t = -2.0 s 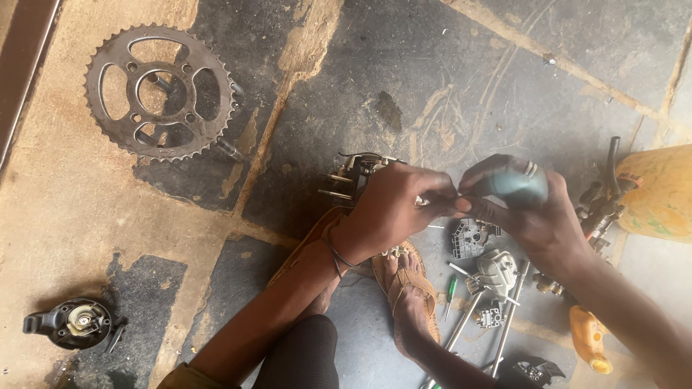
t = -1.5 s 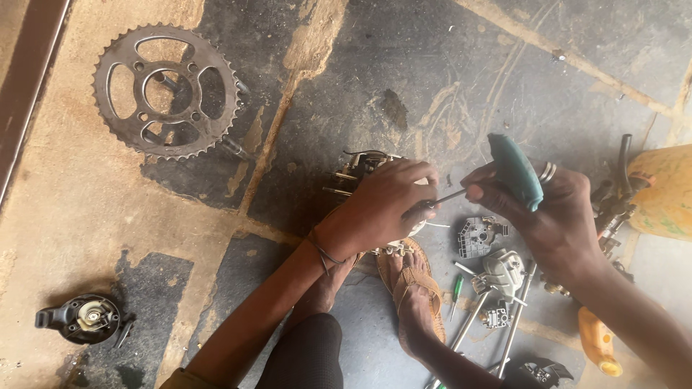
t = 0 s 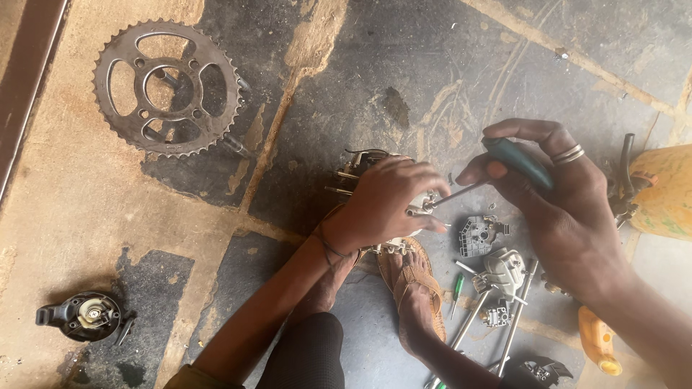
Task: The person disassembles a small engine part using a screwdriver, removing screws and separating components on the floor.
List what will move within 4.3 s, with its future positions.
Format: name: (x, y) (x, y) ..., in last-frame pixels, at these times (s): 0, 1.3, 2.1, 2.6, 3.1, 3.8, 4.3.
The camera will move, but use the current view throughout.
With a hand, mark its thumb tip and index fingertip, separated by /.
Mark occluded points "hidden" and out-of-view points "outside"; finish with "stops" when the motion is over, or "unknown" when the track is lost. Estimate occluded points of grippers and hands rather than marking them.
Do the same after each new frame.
teal T-handle screwdriver: (508, 171) (529, 154) (485, 158) (484, 142) (414, 182) (408, 187) (403, 191)
left hand: (443, 227)/(437, 204) (444, 221)/(437, 198) (336, 166)/(348, 162) (392, 217)/(378, 175) (414, 247)/(405, 177) (418, 240)/(406, 182) (416, 242)/(414, 175)
right hand: (493, 173)/(486, 138) (510, 153)/(511, 117) (467, 155)/(465, 126) (466, 136)/(466, 110) (452, 135)/(451, 115) (433, 131)/(441, 98) (442, 122)/(430, 114)

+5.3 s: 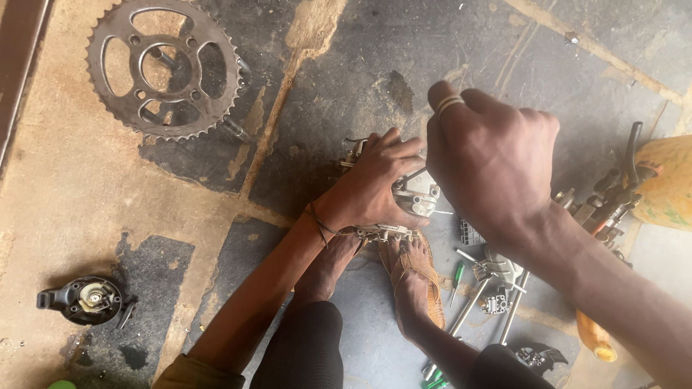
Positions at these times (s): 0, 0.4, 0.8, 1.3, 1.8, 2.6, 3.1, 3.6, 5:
teal T-handle screwdriver: (416, 173) (418, 175) (417, 177) (431, 163) (448, 147) (452, 145) (424, 173) (440, 168) (440, 167)
left hand: (425, 230)/(426, 170) (426, 231)/(436, 169) (426, 231)/(437, 170) (432, 217)/(437, 163) (426, 227)/(441, 155) (424, 229)/(428, 171) (424, 227)/(424, 165) stops
right hand: (449, 98)/(439, 108) (436, 111)/(434, 112) (422, 121)/(429, 128) (390, 165)/(409, 121) (416, 114)/(419, 142) (408, 161)/(421, 175) (463, 130)/(462, 116) (469, 160)/(479, 154) (458, 144)/(467, 121)

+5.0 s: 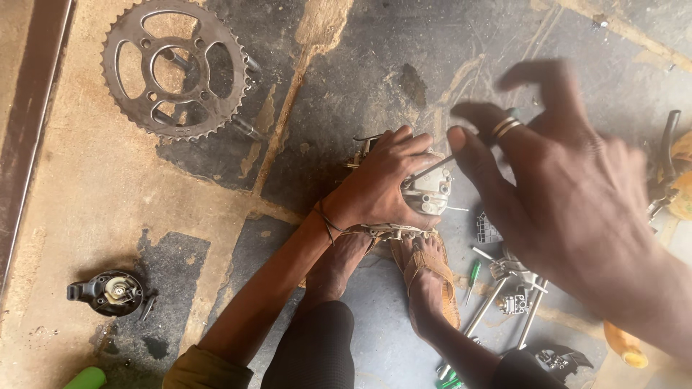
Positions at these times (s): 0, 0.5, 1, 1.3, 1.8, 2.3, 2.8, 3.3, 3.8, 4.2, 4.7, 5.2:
teal T-handle screwdriver: (443, 162) (463, 150) (438, 163) (468, 138) (482, 151) (478, 135) (459, 150) (453, 134) (467, 133) (481, 149) (470, 129) (459, 135)
left hand: (433, 228)/(436, 161) (435, 228)/(437, 156) (436, 230)/(440, 163) (438, 229)/(441, 155) (436, 230)/(439, 162) (437, 227)/(440, 159) (436, 229)/(440, 163) (438, 230)/(435, 165) (433, 220)/(436, 157) (427, 186)/(441, 168) (435, 172)/(427, 174) (408, 169)/(430, 167)
right hand: (459, 139)/(472, 115) (459, 153)/(441, 120) (524, 178)/(481, 124) (449, 135)/(435, 155) (460, 159)/(463, 126) (468, 121)/(477, 106) (478, 150)/(448, 111) (459, 182)/(451, 156) (478, 154)/(459, 145) (486, 142)/(463, 155) (529, 124)/(522, 92) (520, 145)/(530, 83)

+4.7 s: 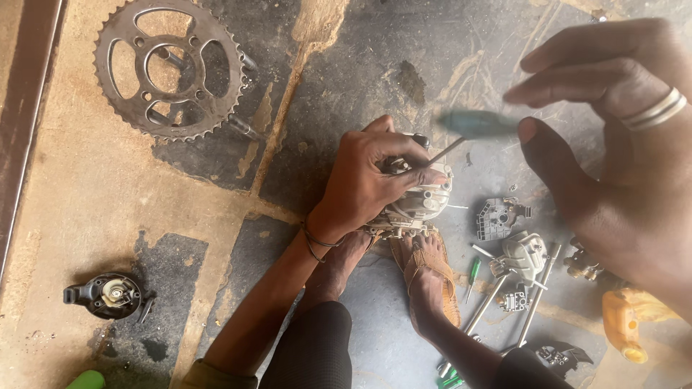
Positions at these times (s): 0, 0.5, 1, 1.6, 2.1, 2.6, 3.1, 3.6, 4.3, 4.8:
teal T-handle screwdriver: (470, 128) (457, 133) (474, 128) (478, 123) (482, 125) (476, 129) (483, 112) (474, 118) (493, 109) (568, 61)
left hand: (433, 171)/(425, 173) (406, 167)/(428, 165) (439, 179)/(418, 165) (430, 188)/(438, 162) (439, 181)/(429, 157) (433, 173)/(422, 169) (430, 179)/(431, 164) (439, 168)/(408, 164) (416, 181)/(412, 168) (379, 141)/(388, 147)
right hand: (532, 122)/(526, 90) (521, 144)/(533, 81) (445, 169)/(439, 163) (435, 167)/(435, 148) (436, 154)/(438, 143) (436, 162)/(435, 147) (438, 151)/(441, 143) (424, 163)/(429, 145) (449, 142)/(443, 136) (510, 115)/(510, 109)

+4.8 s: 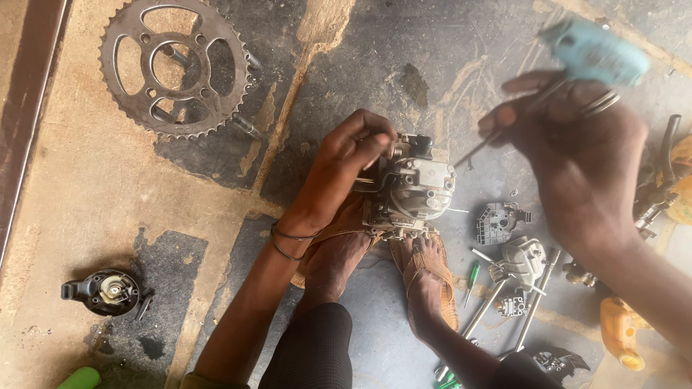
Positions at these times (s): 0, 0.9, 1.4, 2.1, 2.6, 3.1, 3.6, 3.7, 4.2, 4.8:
teal T-handle screwdriver: (573, 67) (474, 159) (461, 178) (498, 185) (488, 185) (499, 186) (472, 192) (479, 184) (451, 191) (500, 162)
left hand: (382, 143)/(390, 149) (388, 170)/(403, 143) (416, 172)/(401, 162) (347, 152)/(349, 151) (386, 213)/(382, 195) (320, 155)/(340, 161) (401, 230)/(387, 154) (404, 236)/(403, 148) (412, 227)/(411, 155) (408, 234)/(412, 158)
right hand: (514, 119)/(514, 113) (460, 176)/(453, 153) (460, 196)/(451, 188) (491, 201)/(479, 188) (484, 203)/(477, 193) (489, 199)/(492, 182) (473, 204)/(469, 188) (481, 193)/(477, 178) (454, 205)/(446, 187) (504, 173)/(501, 164)

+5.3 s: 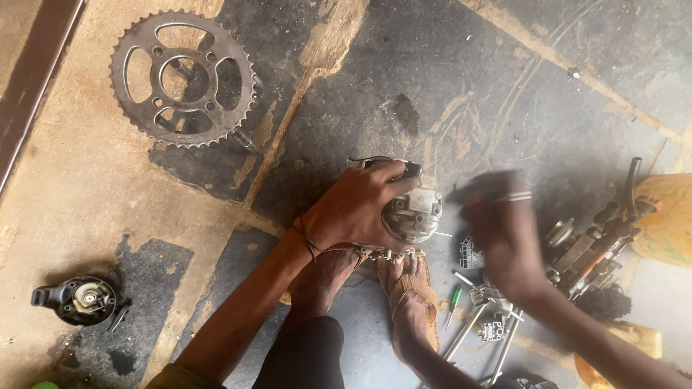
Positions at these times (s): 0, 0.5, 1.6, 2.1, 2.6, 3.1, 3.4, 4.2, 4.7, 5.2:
teal T-handle screwdriver: (470, 194) (447, 205) (450, 215) (433, 225) (447, 201) (460, 190) (460, 192) (467, 279) (475, 291) (469, 293)
silver engine valve cover: (413, 212) (411, 216) (412, 220) (413, 223) (415, 229) (422, 220) (387, 195) (392, 265) (401, 281) (403, 291)
left hand: (408, 252)/(413, 178) (411, 252)/(408, 190) (415, 259)/(400, 210) (414, 275)/(403, 213) (418, 279)/(410, 208) (412, 274)/(413, 187) (378, 243)/(395, 184) (367, 322)/(401, 222) (382, 346)/(412, 240) (382, 355)/(415, 265)
right hand: (498, 186)/(471, 188) (453, 216)/(448, 205) (454, 219)/(453, 210) (450, 228)/(446, 207) (449, 199)/(448, 196) (462, 209)/(459, 192) (461, 204)/(462, 195) (394, 314)/(391, 296) (391, 301)/(392, 293) (419, 289)/(420, 286)

